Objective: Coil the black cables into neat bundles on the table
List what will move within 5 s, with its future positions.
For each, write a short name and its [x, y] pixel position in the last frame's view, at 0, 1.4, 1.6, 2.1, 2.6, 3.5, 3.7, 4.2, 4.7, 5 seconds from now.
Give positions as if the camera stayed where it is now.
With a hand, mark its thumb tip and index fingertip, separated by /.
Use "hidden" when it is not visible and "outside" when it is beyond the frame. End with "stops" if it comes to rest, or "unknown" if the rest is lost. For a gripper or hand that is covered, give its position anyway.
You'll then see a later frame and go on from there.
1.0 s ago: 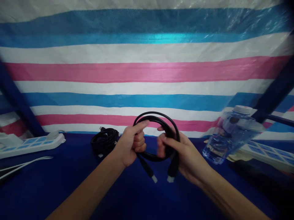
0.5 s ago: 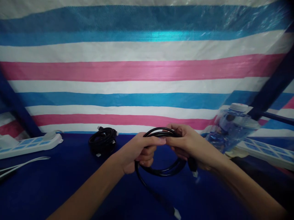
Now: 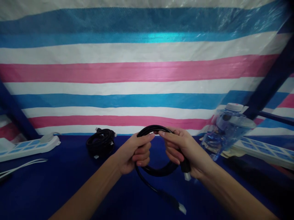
black HDMI cable: [157, 152] [145, 130] [150, 135] [154, 142] [150, 143] [150, 142] [149, 139] [151, 141] [154, 147] [155, 146]
left hand: [155, 131]/[140, 147] [140, 121]/[133, 144] [147, 124]/[136, 145] [157, 129]/[144, 145] [154, 128]/[141, 146] [139, 119]/[135, 134] [137, 116]/[135, 132] [150, 125]/[151, 129] [153, 132]/[145, 137] [149, 125]/[144, 138]
right hand: [159, 129]/[167, 140] [161, 130]/[172, 113] [174, 121]/[175, 104] [165, 137]/[169, 139] [158, 137]/[158, 130] [160, 130]/[155, 121] [161, 127]/[152, 122] [160, 131]/[155, 121] [159, 131]/[154, 123] [163, 125]/[153, 130]

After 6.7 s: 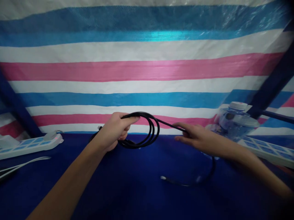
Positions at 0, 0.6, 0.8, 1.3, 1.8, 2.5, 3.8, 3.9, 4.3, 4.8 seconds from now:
black HDMI cable: [140, 131] [154, 133] [154, 136] [163, 131] [160, 142] [164, 142] [162, 146] [166, 143] [164, 147] [161, 143]
left hand: [142, 117]/[131, 123] [143, 128]/[152, 138] [146, 131]/[156, 141] [140, 120]/[153, 127] [144, 122]/[145, 138] [154, 124]/[156, 126] [157, 132]/[157, 129] [159, 137]/[159, 128] [156, 128]/[150, 116] [155, 130]/[153, 127]
right hand: [176, 138]/[170, 127] [162, 125]/[171, 117] [160, 125]/[161, 129] [164, 126]/[174, 127] [159, 133]/[159, 134] [167, 125]/[166, 131] [163, 127]/[160, 121] [166, 125]/[165, 121] [161, 139]/[160, 131] [161, 130]/[160, 123]

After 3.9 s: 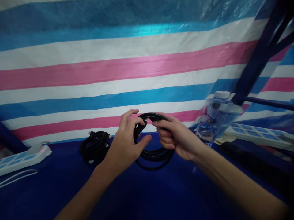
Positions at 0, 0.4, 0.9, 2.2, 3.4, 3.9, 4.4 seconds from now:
black HDMI cable: [154, 141] [153, 145] [150, 141] [145, 136] [140, 135] [128, 132] [124, 123]
left hand: [147, 136]/[146, 126] [143, 127]/[136, 115] [144, 129]/[142, 125] [138, 128]/[137, 130] [132, 120]/[136, 124] [119, 119]/[123, 122] [107, 110]/[108, 121]
right hand: [152, 122]/[151, 119] [148, 138]/[147, 129] [148, 128]/[147, 121] [149, 129]/[146, 121] [150, 127]/[148, 119] [139, 147]/[142, 154] [153, 140]/[150, 130]

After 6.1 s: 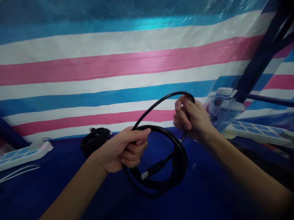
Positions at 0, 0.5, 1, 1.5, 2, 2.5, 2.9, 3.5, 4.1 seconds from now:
black HDMI cable: [157, 153] [129, 122] [128, 122] [143, 124] [146, 134] [146, 131] [149, 131] [145, 128] [152, 126]
left hand: [149, 131]/[136, 146] [116, 108]/[117, 121] [114, 107]/[116, 128] [132, 113]/[132, 124] [130, 123]/[130, 132] [131, 109]/[136, 120] [132, 113]/[133, 126] [130, 109]/[135, 113] [131, 120]/[140, 119]
right hand: [181, 96]/[177, 110] [137, 129]/[140, 121] [140, 136]/[139, 125] [157, 127]/[152, 115] [158, 123]/[152, 106] [152, 122]/[142, 107] [154, 120]/[147, 114] [148, 119]/[148, 109] [164, 107]/[154, 99]

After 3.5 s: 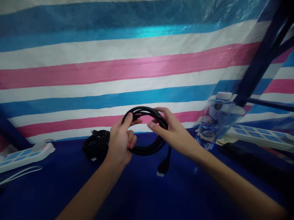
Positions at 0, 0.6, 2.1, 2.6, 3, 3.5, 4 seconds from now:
black HDMI cable: [146, 131] [153, 130] [90, 132] [95, 136] stops
left hand: [132, 113]/[136, 117] [133, 124]/[141, 123] [79, 136]/[82, 133] [87, 130]/[88, 133] [134, 209]/[135, 208] [154, 203]/[163, 207] [152, 202]/[159, 208]
right hand: [149, 123]/[150, 113] [164, 111]/[155, 103] [99, 131]/[98, 125] [100, 126]/[104, 128] [136, 187]/[127, 186] [163, 196]/[147, 186] [163, 195]/[149, 185]

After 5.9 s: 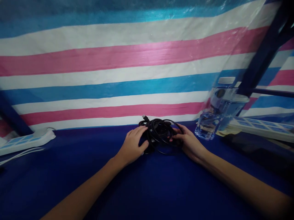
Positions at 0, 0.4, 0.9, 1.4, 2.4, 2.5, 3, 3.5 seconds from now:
black HDMI cable: [166, 134] [170, 137] [168, 141] stops
black HDMI cable: [156, 131] [128, 122] [126, 123] [158, 128] [149, 134] stops
black HDMI cable: [153, 136] [123, 128] [114, 129] [103, 141] [134, 107] [129, 107] [119, 108] hidden
black HDMI cable: [152, 144] [138, 149] stops
left hand: [147, 139]/[149, 128] [130, 139]/[124, 138] [120, 122]/[128, 115] [109, 136]/[101, 139] [112, 94]/[118, 101] [118, 94]/[117, 101] [76, 96]/[82, 98] unknown
right hand: [173, 136]/[171, 124] [182, 132]/[179, 119] [132, 124]/[123, 112] [157, 114]/[158, 116] [136, 88]/[141, 92] [127, 90]/[133, 98] [134, 99]/[136, 91] [124, 139]/[124, 135]

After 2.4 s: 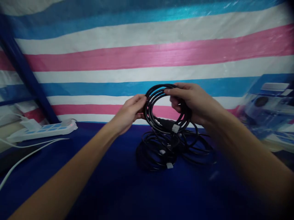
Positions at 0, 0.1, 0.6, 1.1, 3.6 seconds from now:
black HDMI cable: [184, 139] [184, 139] [184, 139] [184, 139] [196, 145]
black HDMI cable: [167, 109] [163, 110] [146, 108] hidden [78, 132]
left hand: [142, 93]/[145, 100] [149, 94]/[146, 101] [104, 92]/[108, 94] unknown
right hand: [168, 89]/[172, 93] [159, 90]/[163, 99] [164, 101]/[163, 91] [147, 140]/[145, 135] [204, 152]/[196, 141]

